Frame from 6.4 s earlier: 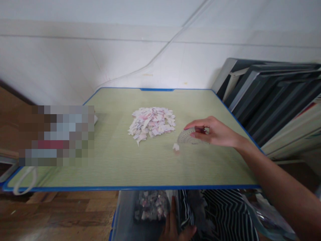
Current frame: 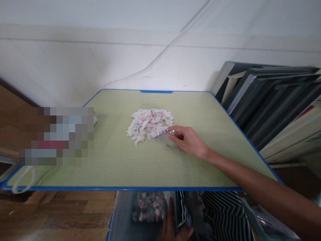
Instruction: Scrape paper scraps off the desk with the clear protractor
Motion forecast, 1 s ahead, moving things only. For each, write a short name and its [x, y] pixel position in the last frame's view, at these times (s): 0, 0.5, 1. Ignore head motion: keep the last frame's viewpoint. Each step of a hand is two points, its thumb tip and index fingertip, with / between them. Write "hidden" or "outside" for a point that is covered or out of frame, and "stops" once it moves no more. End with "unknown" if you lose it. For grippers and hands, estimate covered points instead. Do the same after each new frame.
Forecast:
clear plastic protractor: [166, 139] [167, 157] [173, 151]
small paper scrap: [154, 134] [156, 157] [158, 159]
right hand: [169, 136]/[164, 132] [167, 152]/[161, 151] [171, 146]/[165, 145]

